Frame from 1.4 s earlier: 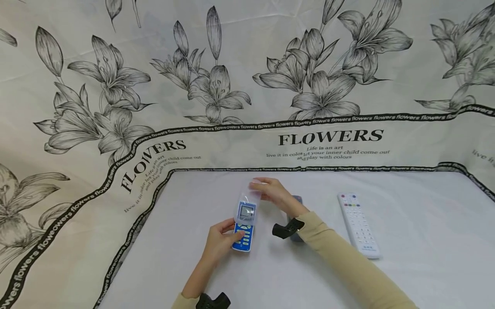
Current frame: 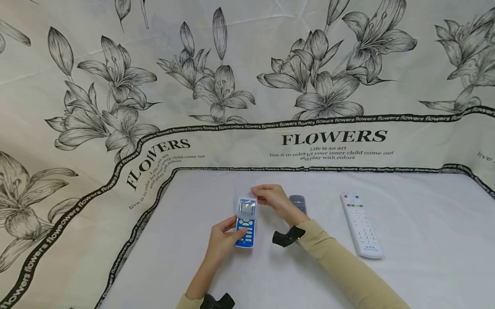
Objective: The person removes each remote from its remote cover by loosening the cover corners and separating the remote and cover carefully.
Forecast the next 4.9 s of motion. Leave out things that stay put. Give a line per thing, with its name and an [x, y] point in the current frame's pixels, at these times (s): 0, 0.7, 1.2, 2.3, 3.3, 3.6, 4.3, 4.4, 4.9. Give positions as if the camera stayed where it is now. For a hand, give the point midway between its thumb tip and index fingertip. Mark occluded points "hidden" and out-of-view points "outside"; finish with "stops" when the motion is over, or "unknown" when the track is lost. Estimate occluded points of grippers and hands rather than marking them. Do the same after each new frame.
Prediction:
blue and white remote: [246, 223] [249, 227] [251, 229] [235, 213] [230, 210] stops
short clear silicone remote cover: [247, 197] [252, 196] [254, 187] [255, 189] [253, 209] [250, 209] [249, 213] [249, 213] [253, 211]
left hand: [251, 221] [255, 225] [257, 227] [239, 211] [234, 208] [233, 208] [231, 209] [231, 209] [227, 208]
right hand: [261, 189] [263, 186] [269, 179] [270, 178] [267, 195] [266, 198] [265, 204] [265, 205] [270, 205]

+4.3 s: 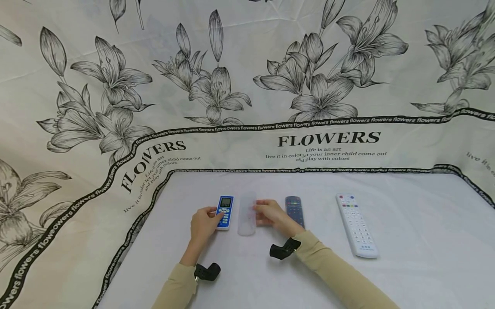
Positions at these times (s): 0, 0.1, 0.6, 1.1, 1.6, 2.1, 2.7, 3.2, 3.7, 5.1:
black remote: [295, 212] [295, 212] [295, 212] [295, 212] [295, 212] [295, 212] [295, 212] [306, 217] stops
long translucent silicone remote cover: [295, 213] [295, 213] [295, 213] [295, 213] [295, 213] [295, 213] [295, 213] [305, 218] stops
left hand: [228, 211] [227, 211] [224, 209] [240, 209] [267, 219] [284, 211] [292, 206] stops
right hand: [262, 205] [262, 206] [267, 207] [279, 208] [305, 208] [316, 207] [313, 205] stops

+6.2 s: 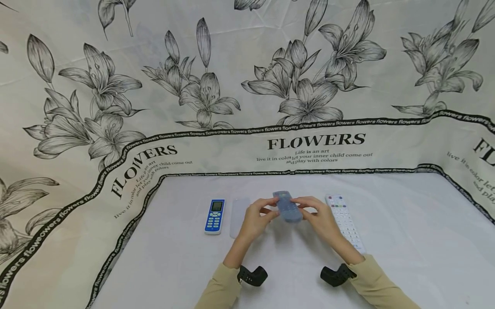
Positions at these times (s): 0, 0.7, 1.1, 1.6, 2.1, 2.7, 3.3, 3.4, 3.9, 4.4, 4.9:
black remote: [288, 208] [289, 201] [288, 199] [286, 202] [284, 209] [283, 217] [283, 222] stops
long translucent silicone remote cover: [288, 208] [289, 199] [287, 203] [286, 208] [284, 213] [283, 220] [283, 224] stops
left hand: [286, 204] [288, 201] [288, 199] [287, 201] [285, 203] [284, 209] [284, 214] [284, 214] [283, 215] [280, 211] [281, 202]
right hand: [302, 204] [302, 201] [301, 199] [300, 200] [300, 202] [297, 211] [297, 216] [297, 216] [296, 218] [296, 215] [294, 203]

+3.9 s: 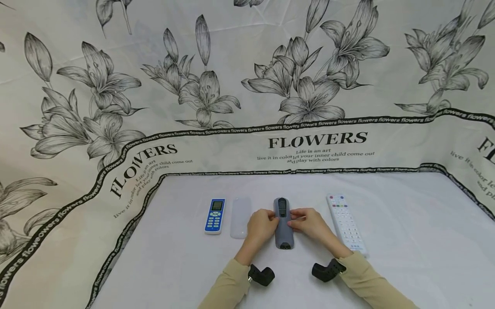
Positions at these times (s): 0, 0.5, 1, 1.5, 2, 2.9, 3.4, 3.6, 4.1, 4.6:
left hand: [284, 215] [280, 211] [282, 201] [282, 198] [284, 197] [284, 195] [284, 196] [284, 196] [285, 198] [281, 196]
right hand: [297, 218] [297, 215] [295, 202] [294, 200] [293, 197] [296, 194] stops

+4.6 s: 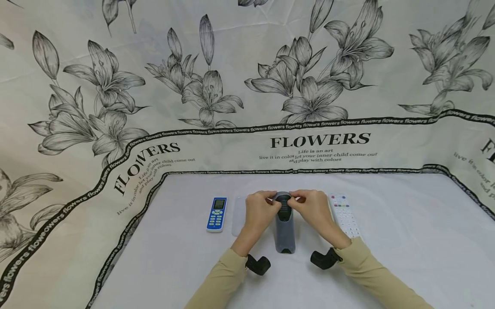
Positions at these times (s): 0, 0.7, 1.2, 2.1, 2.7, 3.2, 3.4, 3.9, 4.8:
black remote: [285, 221] [282, 211] [282, 212] [281, 212] [283, 217] [285, 219] [284, 213] [284, 212] [285, 207]
long translucent silicone remote cover: [285, 227] [282, 218] [282, 219] [282, 221] [283, 225] [283, 228] [283, 224] [284, 222] [285, 219]
left hand: [283, 195] [280, 192] [281, 195] [280, 197] [282, 204] [283, 209] [285, 201] [283, 200] [286, 206]
right hand: [298, 195] [300, 189] [297, 192] [295, 194] [296, 202] [293, 206] [294, 201] [298, 197] [301, 199]

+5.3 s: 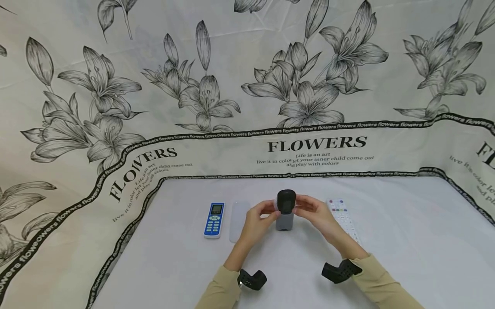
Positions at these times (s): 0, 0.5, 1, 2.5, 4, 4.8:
left hand: [286, 206] [285, 207] [284, 208] [282, 211] [282, 214] [282, 216]
right hand: [300, 202] [300, 206] [300, 206] [301, 207] [301, 211] [302, 214]

